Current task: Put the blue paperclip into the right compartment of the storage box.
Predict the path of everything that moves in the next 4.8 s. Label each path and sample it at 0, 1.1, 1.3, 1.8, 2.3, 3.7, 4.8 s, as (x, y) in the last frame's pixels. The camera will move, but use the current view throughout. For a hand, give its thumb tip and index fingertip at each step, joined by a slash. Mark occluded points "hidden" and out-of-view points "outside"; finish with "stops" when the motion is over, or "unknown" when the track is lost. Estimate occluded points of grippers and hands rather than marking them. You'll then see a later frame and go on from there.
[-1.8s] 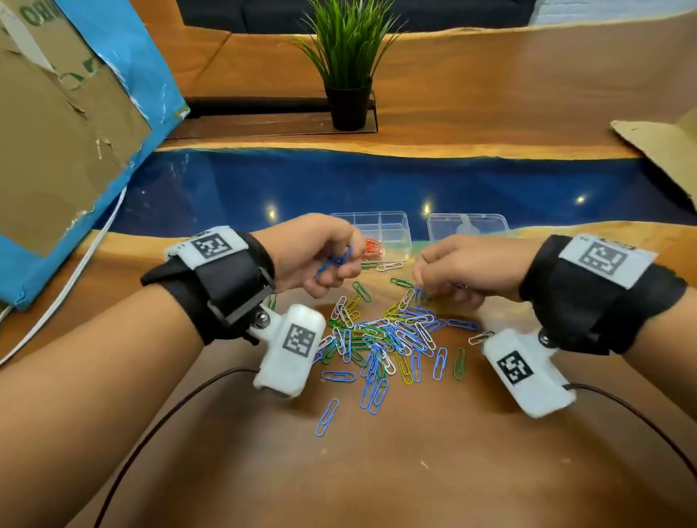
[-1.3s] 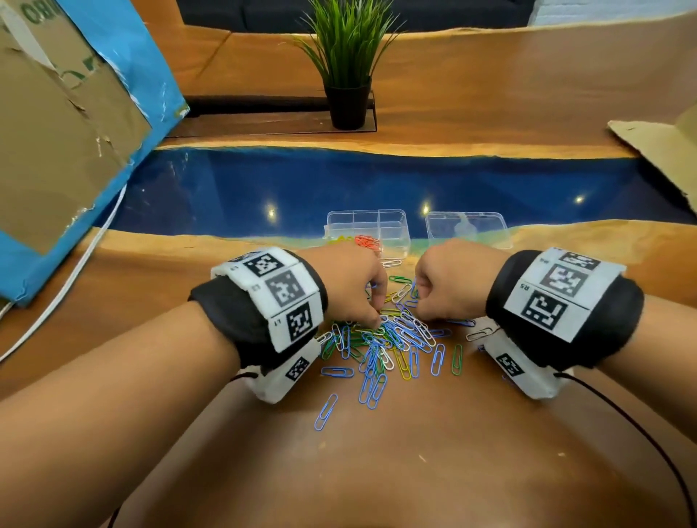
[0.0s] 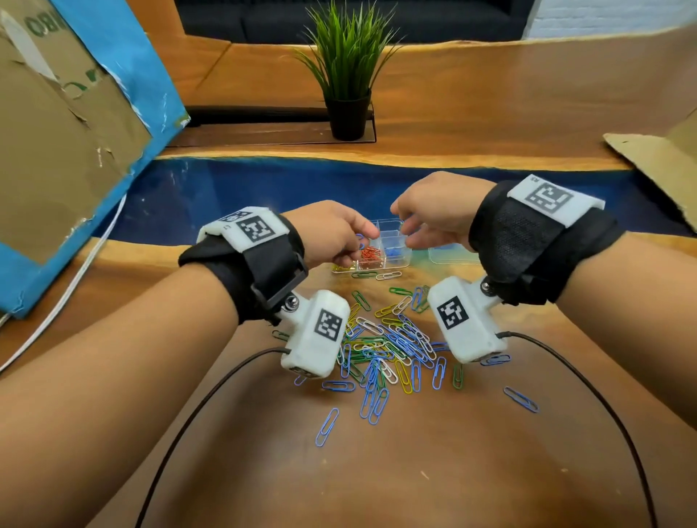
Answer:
bunch of blue paperclips: hidden hidden hidden hidden (428, 311) hidden (376, 339)
left hand: (349, 250)/(376, 240) (389, 289)/(388, 288) (389, 305)/(387, 305) (391, 320)/(390, 315) (368, 330)/(360, 321) (333, 361)/(303, 350) (307, 356)/(299, 346)
right hand: (395, 214)/(395, 208) (412, 292)/(408, 291) (412, 288)/(413, 290) (416, 308)/(427, 304) (408, 300)/(404, 306) (339, 357)/(364, 355) (339, 333)/(342, 349)

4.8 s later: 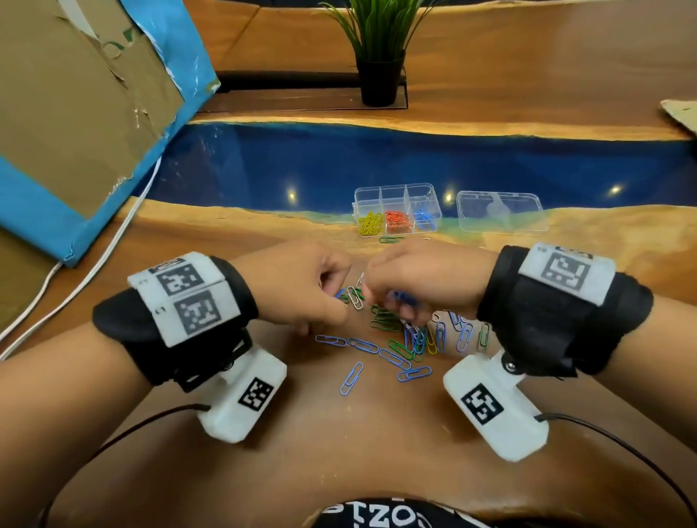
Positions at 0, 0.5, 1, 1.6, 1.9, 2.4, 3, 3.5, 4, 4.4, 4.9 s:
bunch of blue paperclips: (340, 294) (306, 295) (333, 338) (333, 198) (357, 175) hidden hidden hidden hidden hidden hidden
bunch of blue paperclips: (404, 297) (402, 263) (400, 230) (394, 172) (378, 173) hidden hidden hidden hidden hidden hidden
left hand: (334, 312)/(328, 300) (318, 308)/(326, 316) (331, 331)/(327, 333) (344, 190)/(353, 191) (368, 161)/(378, 165) (374, 157)/(391, 159) (360, 178)/(378, 184) (393, 283)/(387, 282) (379, 268)/(380, 277) (394, 288)/(381, 288) (380, 295)/(375, 289)
right hand: (367, 290)/(369, 305) (348, 326)/(368, 325) (378, 224)/(390, 230) (376, 158)/(373, 170) (375, 168)/(371, 175) (384, 161)/(384, 175) (392, 183)/(390, 192) (442, 274)/(445, 278) (445, 279)/(447, 281) (436, 278)/(440, 281) (460, 272)/(437, 272)

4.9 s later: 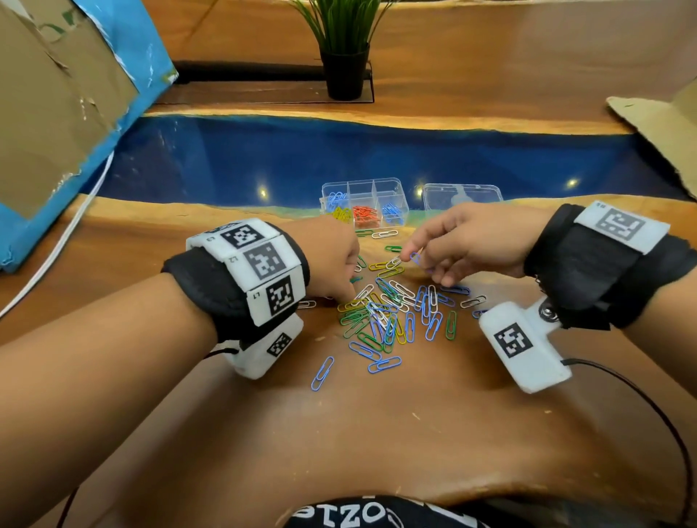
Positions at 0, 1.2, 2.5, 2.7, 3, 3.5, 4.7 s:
bunch of blue paperclips: hidden hidden (352, 250) (348, 253) (337, 216) (306, 177) hidden
bunch of blue paperclips: (418, 259) hidden hidden (435, 260) (432, 201) (371, 169) hidden
left hand: (350, 288)/(345, 283) (396, 322)/(402, 310) (380, 240)/(365, 253) (360, 237)/(371, 243) (366, 186)/(368, 197) (332, 126)/(331, 159) (318, 119)/(318, 140)
right hand: (426, 262)/(404, 263) (445, 260)/(443, 246) (413, 297)/(434, 296) (430, 266)/(431, 259) (428, 199)/(428, 187) (352, 153)/(348, 165) (329, 162)/(330, 176)

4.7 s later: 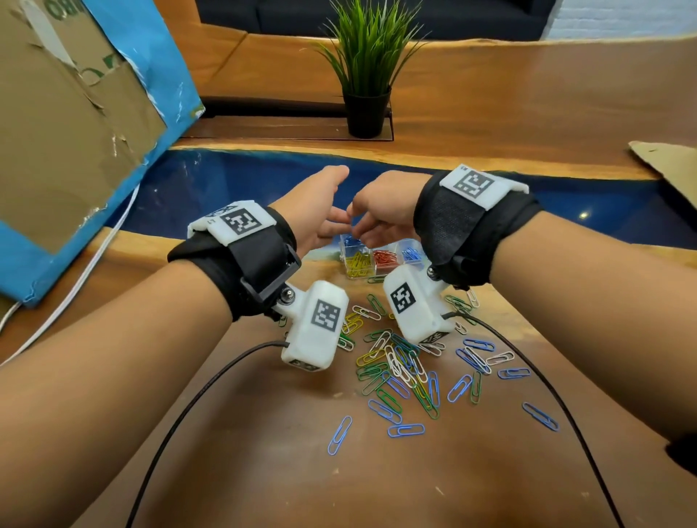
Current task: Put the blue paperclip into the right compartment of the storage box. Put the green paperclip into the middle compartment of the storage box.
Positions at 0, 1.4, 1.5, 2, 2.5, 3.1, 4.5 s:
bunch of green paperclips: hidden hidden hidden hidden hidden (445, 253) (443, 296)
left hand: (343, 167)/(340, 183) (341, 295)/(337, 294) (339, 296)/(333, 292) (382, 283)/(378, 283) (376, 297)/(375, 303) (385, 306)/(377, 300) (428, 302)/(418, 292)
right hand: (351, 208)/(351, 218) (385, 284)/(376, 288) (385, 275)/(375, 281) (383, 281)/(389, 277) (392, 298)/(408, 293) (444, 250)/(426, 250) (442, 296)/(448, 297)

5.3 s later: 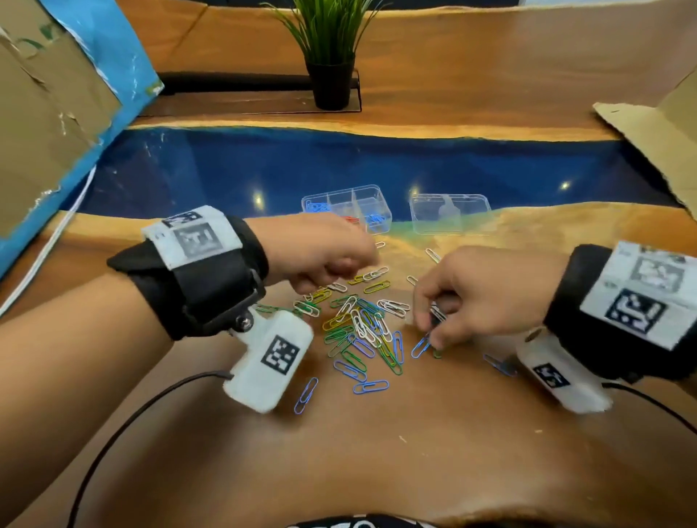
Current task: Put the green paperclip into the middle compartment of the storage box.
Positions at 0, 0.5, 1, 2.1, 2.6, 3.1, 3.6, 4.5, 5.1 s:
bunch of green paperclips: hidden hidden hidden (321, 186) (339, 206) stops
bunch of green paperclips: hidden hidden (427, 285) (363, 182) (339, 206) stops
bunch of green paperclips: hidden hidden hidden hidden hidden hidden (251, 289) (255, 323) hidden
left hand: (376, 264)/(352, 270) (340, 322)/(333, 326) (333, 317)/(326, 310) (344, 122)/(346, 157) (350, 117)/(355, 156) (320, 166)/(324, 175) (256, 270)/(256, 267) (258, 319)/(263, 295) (248, 322)/(250, 325)
right hand: (426, 340)/(424, 333) (422, 333)/(425, 335) (411, 271)/(410, 281) (341, 151)/(340, 170) (338, 155)/(339, 178) (335, 171)/(335, 183) (292, 289)/(294, 293) (297, 299)/(299, 292) (302, 310)/(320, 305)

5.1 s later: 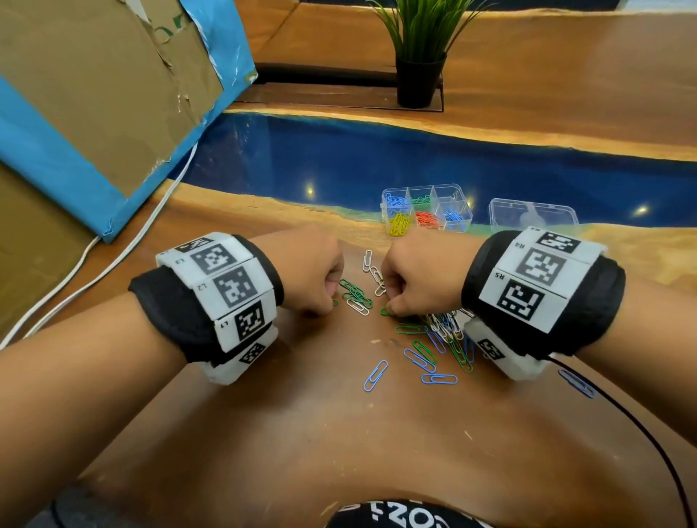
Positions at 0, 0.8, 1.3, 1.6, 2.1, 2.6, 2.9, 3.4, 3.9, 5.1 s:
bunch of green paperclips: hidden hidden hidden hidden (334, 256) hidden hidden hidden hidden (405, 173)
bunch of green paperclips: (387, 312) hidden hidden hidden (393, 222) (418, 237) (433, 247) (458, 262) hidden (449, 183)
left hand: (327, 299)/(329, 303) (343, 278)/(352, 272) (342, 293)/(340, 288) (347, 281)/(331, 273) (359, 247)/(355, 235) (382, 275)/(346, 271) (363, 270)/(349, 270) (362, 258)/(352, 267) (416, 310)/(419, 307) (441, 144)/(444, 165)
right hand: (380, 296)/(394, 294) (349, 268)/(367, 282) (354, 272)/(365, 280) (368, 255)/(377, 273) (396, 242)/(413, 229) (398, 283)/(402, 282) (404, 283)/(410, 282) (430, 257)/(441, 258) (447, 303)/(448, 307) (433, 152)/(429, 168)

